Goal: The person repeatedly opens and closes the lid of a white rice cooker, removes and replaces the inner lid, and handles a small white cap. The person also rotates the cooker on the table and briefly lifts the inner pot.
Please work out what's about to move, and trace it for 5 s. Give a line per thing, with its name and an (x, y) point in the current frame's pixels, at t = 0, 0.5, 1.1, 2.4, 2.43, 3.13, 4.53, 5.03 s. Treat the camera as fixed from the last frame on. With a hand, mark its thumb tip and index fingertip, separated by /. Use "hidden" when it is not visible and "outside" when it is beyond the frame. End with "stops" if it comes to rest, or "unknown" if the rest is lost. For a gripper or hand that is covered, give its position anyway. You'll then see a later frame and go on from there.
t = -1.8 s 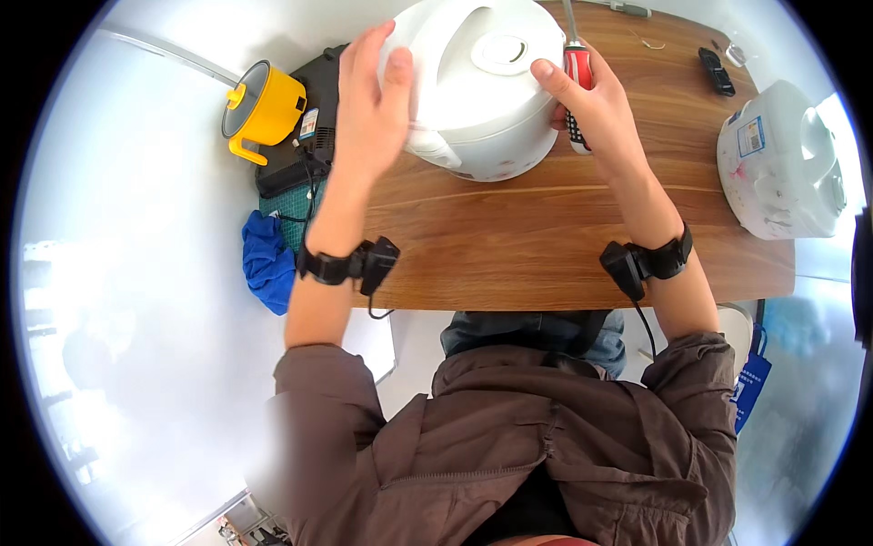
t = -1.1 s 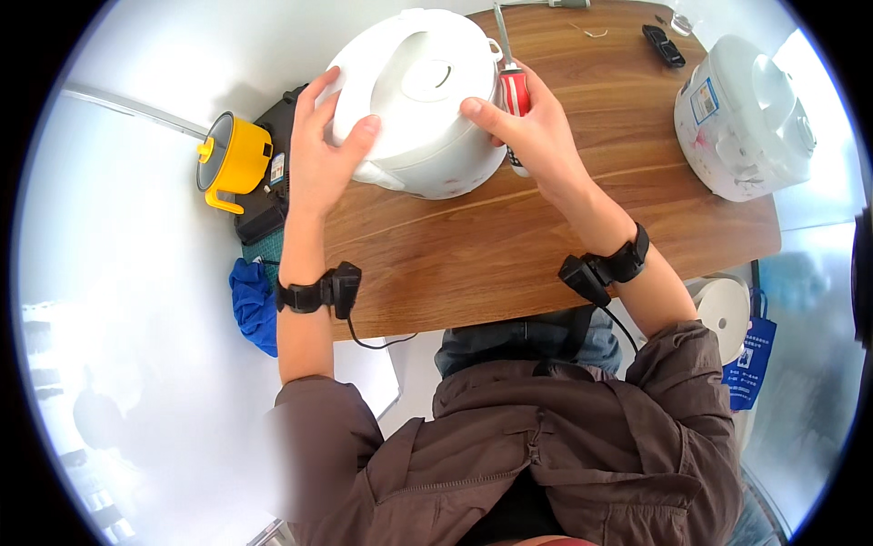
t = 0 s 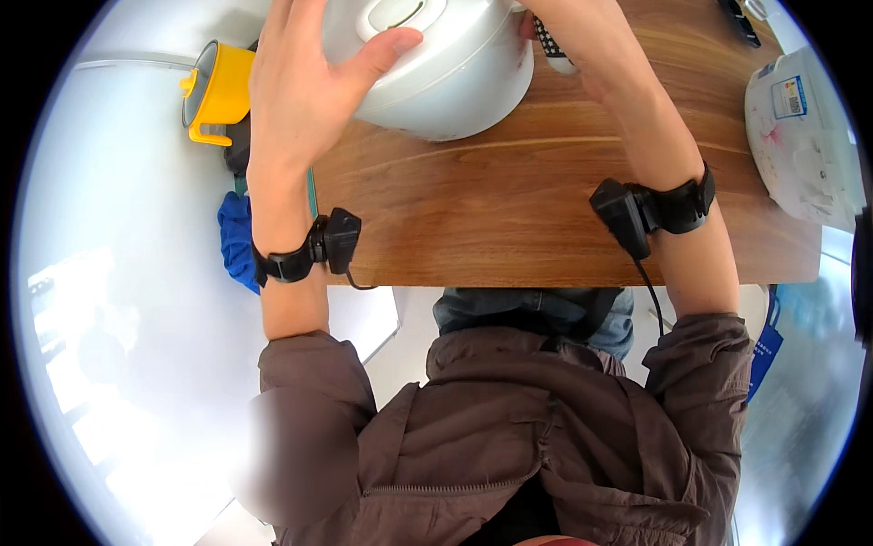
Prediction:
white rice cooker: (430, 61) (436, 37) (434, 40) (446, 38) (444, 38) (423, 32) (403, 18) (358, 3)
red stars-and-stripes screwdriver: (546, 30) (574, 0) (566, 21) (545, 34) (545, 35) (547, 44) (571, 47) (571, 47)
left hand: (417, 38)/outside (403, 4)/outside outside outside outside outside outside unknown
right hand: outside outside (539, 16)/(541, 21) (550, 43)/(554, 36) (550, 43)/(555, 36) (543, 53)/(553, 38) outside outside

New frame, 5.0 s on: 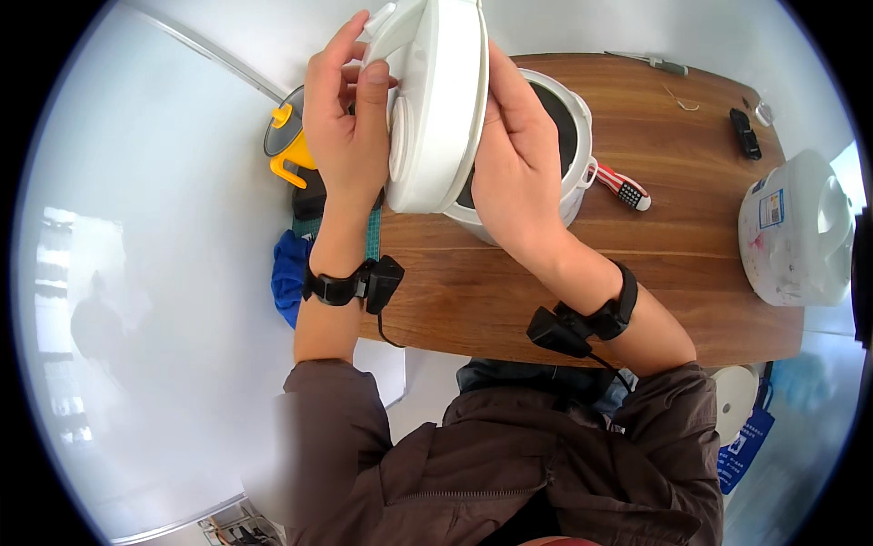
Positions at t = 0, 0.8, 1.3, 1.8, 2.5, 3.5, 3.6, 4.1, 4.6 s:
white rice cooker: (498, 143) (466, 174) (488, 165) (491, 153) (487, 151) (473, 176) stops
left hand: (376, 64)/(361, 21) (338, 82)/(312, 40) (330, 99)/(286, 67) (326, 180)/(321, 160) (266, 193)/(263, 156) (315, 74)/(310, 51) (320, 70)/(313, 48) (324, 46)/(315, 43) (325, 46)/(316, 45)
right hand: (468, 89)/(449, 39) (434, 69)/(413, 27) (401, 153)/(365, 103) (362, 237)/(343, 193) (372, 226)/(342, 186) outside outside outside outside

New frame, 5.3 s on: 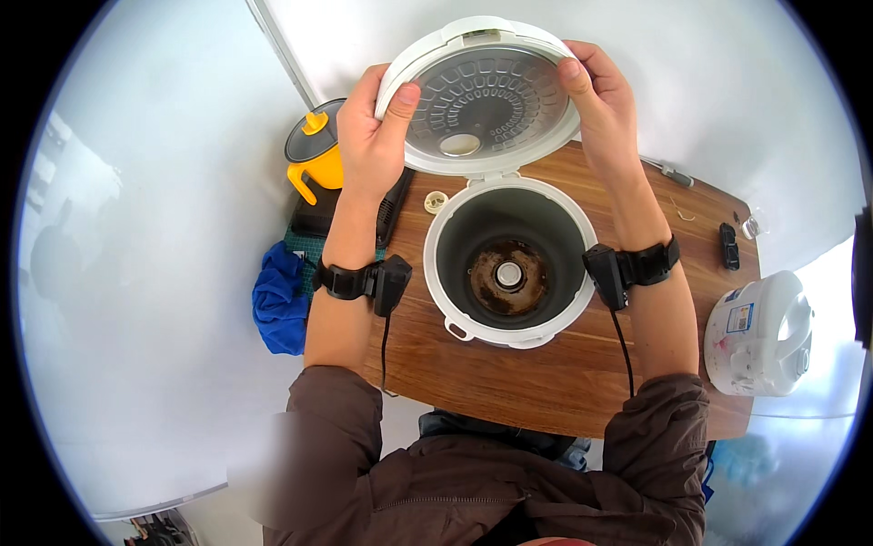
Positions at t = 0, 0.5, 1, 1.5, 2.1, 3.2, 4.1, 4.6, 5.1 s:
left hand: (416, 82)/(414, 72) (422, 85)/(418, 74) (428, 89)/(423, 75) (464, 62)/(448, 41) (472, 70)/(449, 38) (436, 128)/(424, 107) (439, 152)/(420, 115) (382, 139)/(398, 110) (397, 144)/(399, 100)
right hand: (558, 59)/(546, 50) (541, 54)/(535, 38) (538, 53)/(541, 45) (542, 56)/(541, 47) (549, 54)/(552, 44) (560, 135)/(572, 98) (542, 143)/(563, 98) (583, 102)/(565, 81) (592, 108)/(579, 80)

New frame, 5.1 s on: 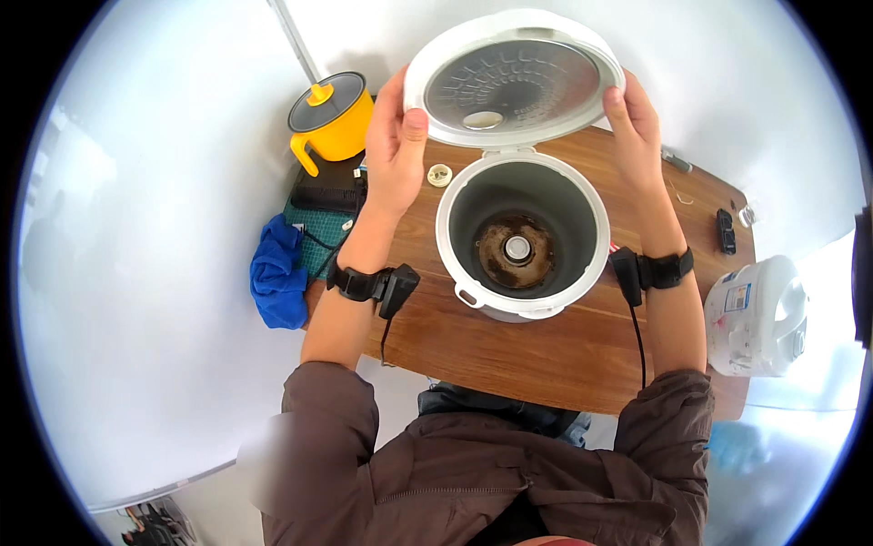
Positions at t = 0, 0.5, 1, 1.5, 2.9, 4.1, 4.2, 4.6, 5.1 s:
white rice cooker: (521, 222) (520, 226) (527, 236) (522, 240) (535, 250) (524, 242) (530, 229) (537, 213) (536, 212)
left hand: (419, 109)/(418, 68) (444, 159)/(451, 121) (431, 210)/(464, 173) (437, 219)/(452, 174) (512, 260)/(555, 246) (490, 287)/(436, 178) (485, 260)/(437, 160) (484, 232)/(453, 159) (482, 237)/(471, 171)
right hand: (607, 88)/(593, 61) (628, 144)/(623, 108) (623, 217)/(614, 186) (628, 228)/(610, 207) (565, 310)/(600, 224) (528, 240)/(523, 208) (535, 218)/(531, 190) (521, 193)/(538, 184) (524, 170)/(541, 172)

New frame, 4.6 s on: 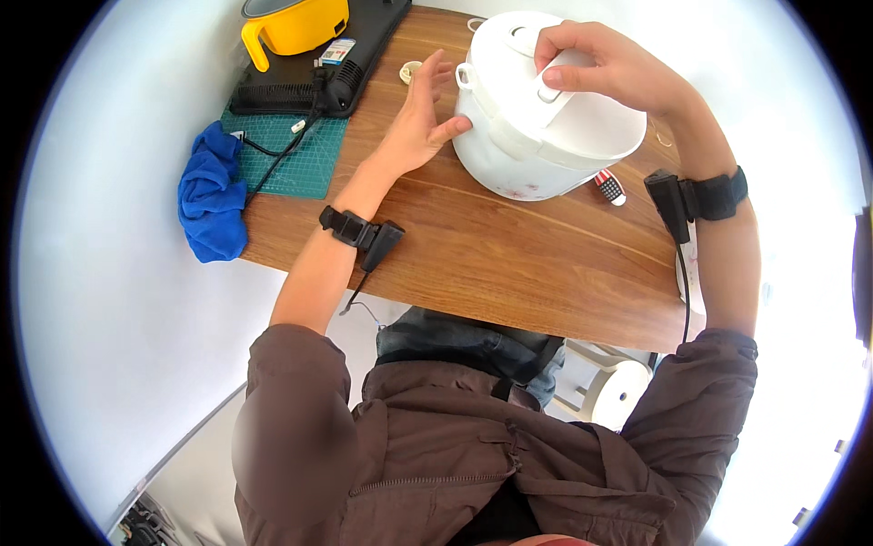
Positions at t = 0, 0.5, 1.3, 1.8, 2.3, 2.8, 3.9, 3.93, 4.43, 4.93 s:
white rice cooker: (543, 112) (546, 108) (537, 115) (539, 112) (541, 105) (542, 103) (535, 104) (535, 104) (529, 113) (522, 113)
left hand: (474, 129)/(439, 53) (471, 134)/(454, 70) (476, 134)/(463, 78) (475, 135)/(462, 80) (479, 136)/(465, 82) (475, 135)/(461, 81) (475, 133)/(461, 79) (474, 134)/(459, 81) (478, 134)/(465, 81) (483, 137)/(469, 83)
right hand: (542, 79)/(554, 78) (565, 47)/(571, 60) (552, 51)/(562, 70) (547, 63)/(569, 74) outside/(669, 14) outside/(694, 4) (731, 9)/(700, 2) (726, 8)/(696, 2) (590, 34)/(600, 61) (555, 63)/(579, 81)

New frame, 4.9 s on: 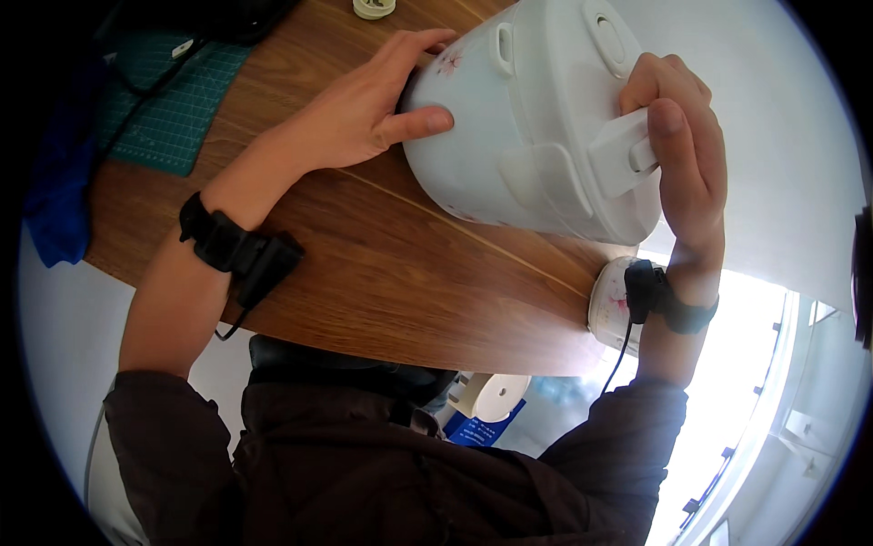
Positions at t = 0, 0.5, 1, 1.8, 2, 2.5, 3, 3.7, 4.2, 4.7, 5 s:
white rice cooker: (532, 120) (534, 115) (553, 115) (600, 132) (601, 132) (588, 131) (540, 106) (586, 3) (639, 96) (611, 90) (614, 89)
left hand: (453, 128)/(450, 39) (446, 126)/(446, 38) (445, 129)/(451, 40) (561, 134)/(636, 53) (598, 100)/(661, 47) (478, 116)/outside (414, 99)/(404, 2) unknown
right hand: (647, 99)/(640, 125) (659, 118)/(637, 120) (724, 101)/(673, 109) (717, 102)/(644, 95) (735, 81)/(657, 85) (666, 78)/(666, 47) (620, 183)/(580, 136) (668, 121)/(630, 69) (696, 167)/(666, 129) (672, 147)/(639, 112) (672, 138)/(638, 105)

